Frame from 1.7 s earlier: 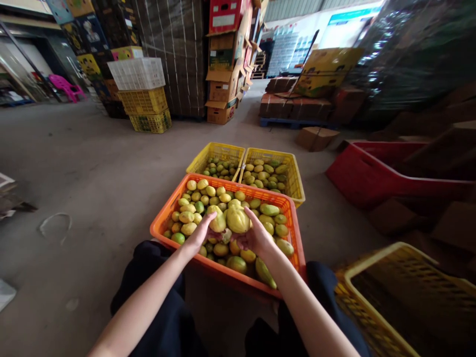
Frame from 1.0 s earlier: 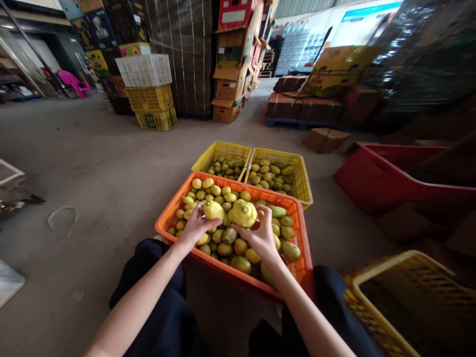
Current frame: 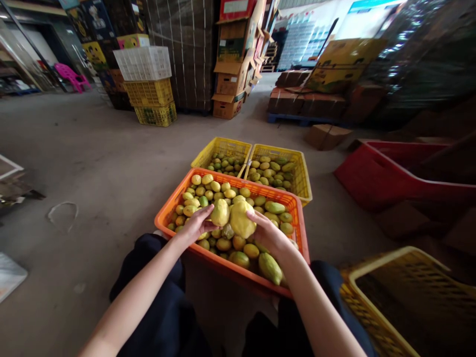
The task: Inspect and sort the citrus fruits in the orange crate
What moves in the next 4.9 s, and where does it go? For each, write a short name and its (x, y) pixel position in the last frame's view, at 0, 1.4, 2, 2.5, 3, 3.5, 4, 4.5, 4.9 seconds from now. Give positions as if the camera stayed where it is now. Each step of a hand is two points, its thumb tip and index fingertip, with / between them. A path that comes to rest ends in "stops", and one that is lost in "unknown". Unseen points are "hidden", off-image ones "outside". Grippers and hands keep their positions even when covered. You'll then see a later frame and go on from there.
small yellow lemon: (220, 212) (203, 214) (203, 215) (218, 199) (216, 214) (213, 212) (211, 211) (214, 207) (216, 208)
large bumpy yellow lemon: hidden (244, 221) (250, 221) (265, 218) (262, 221) stops
left hand: (217, 206)/(217, 209) (199, 200)/(203, 204) (200, 203)/(201, 204) (214, 191)/(219, 189) (211, 203)/(214, 203) (209, 203)/(212, 199) (207, 203)/(213, 199) (208, 196)/(213, 199) (210, 197)/(215, 197)

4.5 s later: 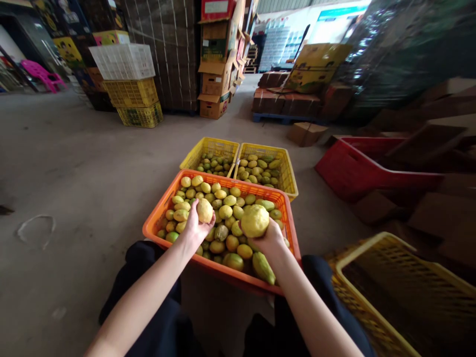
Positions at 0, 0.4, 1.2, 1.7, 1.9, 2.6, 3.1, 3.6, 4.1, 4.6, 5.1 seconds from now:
small yellow lemon: (205, 210) (206, 212) (209, 213) (210, 212) (210, 213) (210, 202) (221, 210) (223, 211) (212, 208) (210, 215) (208, 213)
large bumpy yellow lemon: (254, 220) (254, 221) (253, 224) (249, 218) (249, 218) (248, 208) (248, 208) (247, 208) (243, 211) (245, 214) (243, 216)
left hand: (198, 199)/(203, 202) (200, 200)/(205, 199) (204, 203)/(211, 199) (205, 206)/(211, 204) (205, 205)/(212, 205) (223, 205)/(211, 192) (233, 216)/(227, 201) (236, 221)/(229, 203) (208, 192)/(216, 197) (209, 196)/(215, 201) (206, 194)/(206, 201)
right hand: (258, 213)/(255, 205) (257, 214)/(254, 206) (256, 212)/(251, 207) (253, 211)/(245, 210) (254, 211)/(245, 210) (239, 210)/(249, 199) (235, 215)/(250, 194) (235, 217)/(251, 197) (251, 205)/(241, 202) (249, 202)/(240, 203) (245, 203)/(239, 204)

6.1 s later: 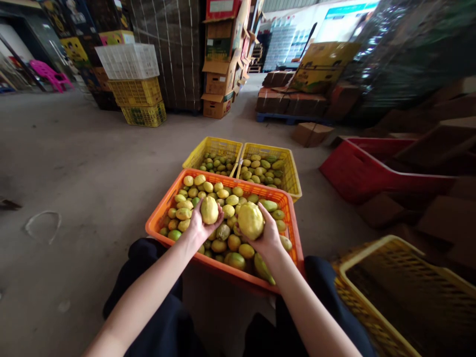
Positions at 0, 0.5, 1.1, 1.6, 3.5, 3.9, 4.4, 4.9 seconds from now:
small yellow lemon: (209, 210) (208, 210) (216, 211) (219, 209) (196, 238) stops
large bumpy yellow lemon: (250, 220) (247, 220) (254, 223) (262, 225) (264, 229) (227, 290) (278, 156) hidden
left hand: (204, 198)/(212, 199) (204, 197)/(210, 199) (212, 196)/(217, 199) (217, 196)/(224, 198) (207, 242)/(198, 237) (193, 250)/(193, 244) (187, 243)/(188, 236) (191, 252)/(191, 244)
right hand: (255, 204)/(248, 207) (252, 209)/(244, 208) (261, 208)/(254, 209) (265, 212)/(261, 213) (269, 215)/(261, 215) (214, 269)/(219, 279) (283, 177)/(283, 179) (264, 213)/(267, 203)

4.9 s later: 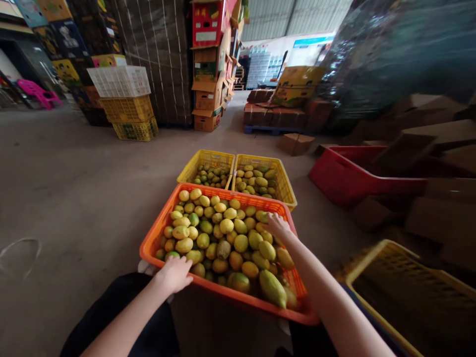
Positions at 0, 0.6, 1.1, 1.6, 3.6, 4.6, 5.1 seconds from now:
long green lemon: (263, 216) (262, 213) (308, 222) (305, 239) hidden (251, 237) (246, 234)
plump yellow lemon: (226, 226) (226, 226) (226, 226) (226, 226) (231, 241) (224, 230) (223, 233)
left hand: (191, 277)/(190, 267) (194, 270)/(193, 261) (221, 266)/(218, 258) (228, 237)/(234, 222) (248, 256)/(240, 232) (246, 246)/(232, 221) (241, 249)/(232, 223)
right hand: (263, 225)/(264, 215) (256, 211)/(260, 208) (330, 206)/(298, 211) (318, 224)/(300, 229) unknown

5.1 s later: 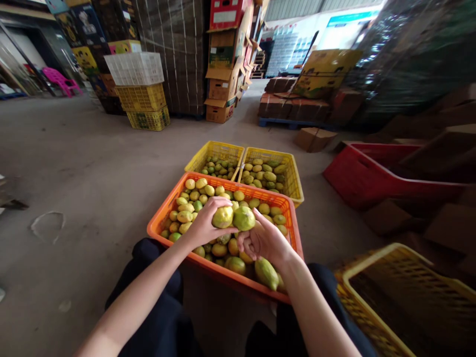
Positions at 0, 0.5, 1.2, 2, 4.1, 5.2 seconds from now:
long green lemon: (244, 218) (244, 220) (244, 222) (235, 208) (226, 210) (213, 207)
plump yellow lemon: (222, 216) (222, 215) (218, 223) (222, 221) (250, 216) (246, 222)
left hand: (237, 231)/(231, 208) (236, 219)/(229, 212) (218, 205)/(226, 212) (215, 208)/(223, 208) (229, 205)/(230, 205) (211, 195)/(220, 201)

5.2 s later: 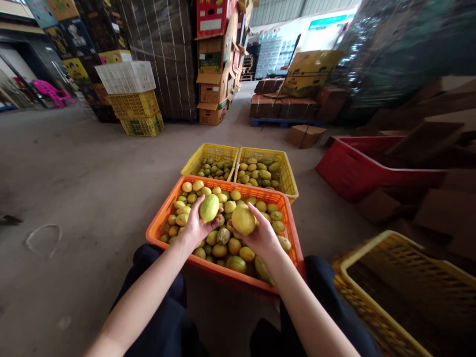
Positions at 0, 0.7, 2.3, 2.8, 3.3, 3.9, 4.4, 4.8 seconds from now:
long green lemon: (210, 207) (204, 206) (207, 215) (202, 214) (206, 213) (211, 213) (214, 210) (210, 197)
plump yellow lemon: (243, 220) (248, 222) (244, 226) (243, 222) (249, 224) (247, 219) (247, 216) (250, 207)
left hand: (207, 196)/(216, 201) (201, 199)/(212, 196) (201, 208)/(208, 203) (193, 203)/(198, 202) (199, 199)/(201, 203) (206, 203)/(212, 199) (210, 204)/(218, 202) (220, 198)/(208, 187)
right hand: (245, 203)/(242, 207) (251, 210)/(248, 212) (247, 214)/(240, 213) (247, 211)/(244, 213) (253, 215)/(252, 213) (253, 211)/(244, 207) (251, 210)/(240, 210) (244, 205)/(250, 198)

